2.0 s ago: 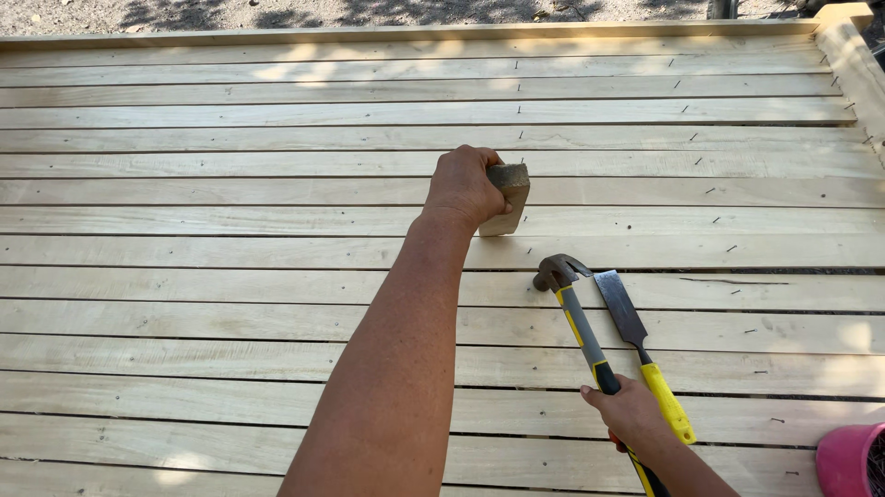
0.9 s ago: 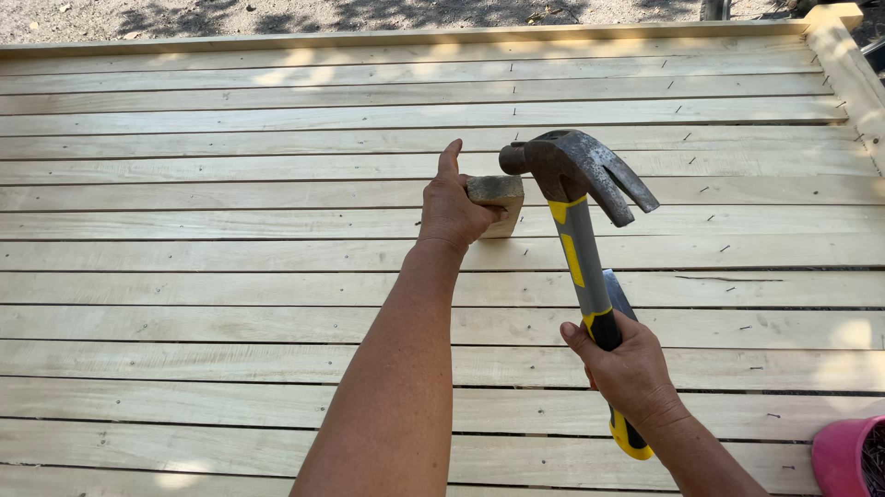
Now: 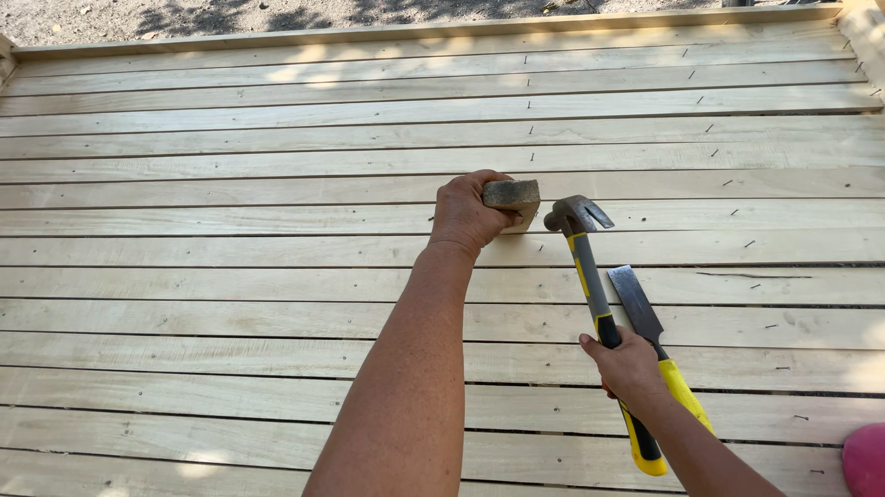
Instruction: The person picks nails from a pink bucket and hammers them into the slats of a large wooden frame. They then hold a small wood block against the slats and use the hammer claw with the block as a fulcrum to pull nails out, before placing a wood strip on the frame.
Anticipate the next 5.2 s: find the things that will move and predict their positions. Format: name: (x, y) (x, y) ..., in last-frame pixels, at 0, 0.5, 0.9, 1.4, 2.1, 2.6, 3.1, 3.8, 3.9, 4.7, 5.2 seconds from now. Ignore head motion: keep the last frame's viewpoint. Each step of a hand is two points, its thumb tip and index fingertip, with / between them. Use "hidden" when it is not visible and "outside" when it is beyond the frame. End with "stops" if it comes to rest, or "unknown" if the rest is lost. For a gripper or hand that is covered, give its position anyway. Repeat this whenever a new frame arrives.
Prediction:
claw hammer with yellow, gray and black handle: (599, 306) (605, 311) (602, 298) (600, 350) (611, 357) (603, 350) (643, 249) (623, 246) (619, 255) (596, 315) (605, 272)
tapered wooden block: (514, 203) (515, 202) (514, 202) (501, 217) (509, 226) (489, 247) (487, 241) (503, 234) (502, 235) (498, 209) (481, 214)
left hand: (522, 222)/(513, 187) (522, 221)/(513, 187) (523, 222)/(513, 187) (512, 237)/(501, 194) (504, 245)/(497, 221) (475, 263)/(474, 247) (476, 251)/(467, 241) (499, 242)/(485, 239) (497, 240)/(484, 238) (473, 225)/(484, 204) (456, 235)/(462, 220)
right hand: (579, 333)/(596, 348) (580, 340)/(593, 354) (577, 338)/(594, 352) (585, 395)/(598, 399) (597, 417)/(617, 428) (596, 420)/(616, 427) (598, 333)/(613, 352) (593, 322)/(612, 343) (591, 332)/(610, 351) (591, 378)/(612, 393) (593, 332)/(613, 352)

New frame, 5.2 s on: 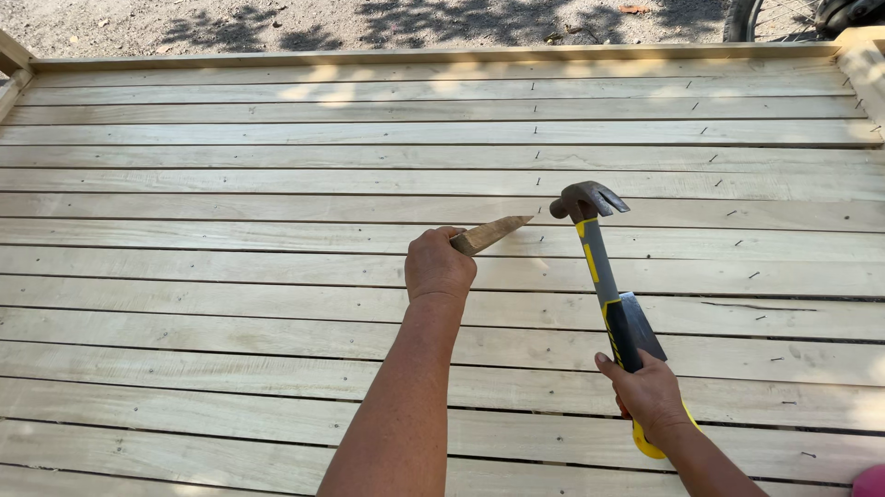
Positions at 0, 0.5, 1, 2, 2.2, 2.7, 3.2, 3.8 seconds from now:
claw hammer with yellow, gray and black handle: (608, 297) (591, 298) (595, 299) (600, 361) (602, 389) (601, 405) (604, 427) (611, 460)
tapered wooden block: (485, 236) (499, 239) (502, 241) (483, 296) (483, 334) (487, 376) (473, 367) (479, 355)
left hand: (461, 256)/(467, 241) (472, 261)/(480, 241) (477, 265)/(483, 246) (466, 349)/(463, 332) (466, 400)/(457, 381) (481, 461)/(449, 407) (486, 465)/(448, 408) (490, 458)/(468, 395)
right hand: (595, 357)/(616, 378) (585, 353)/(607, 369) (587, 359)/(611, 375) (586, 417)/(609, 438) (593, 453)/(614, 472) (598, 475)/(619, 495) (597, 496)/outside outside

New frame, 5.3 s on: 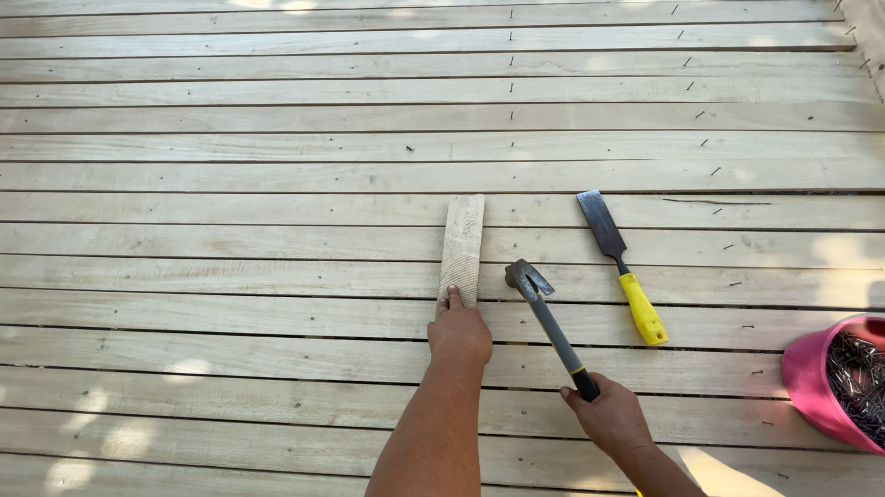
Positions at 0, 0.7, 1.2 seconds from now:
claw hammer with yellow, gray and black handle: (570, 359) (583, 343) (590, 355)
right hand: (561, 387)/(578, 398) (569, 372)/(587, 386) (576, 380)/(597, 400)

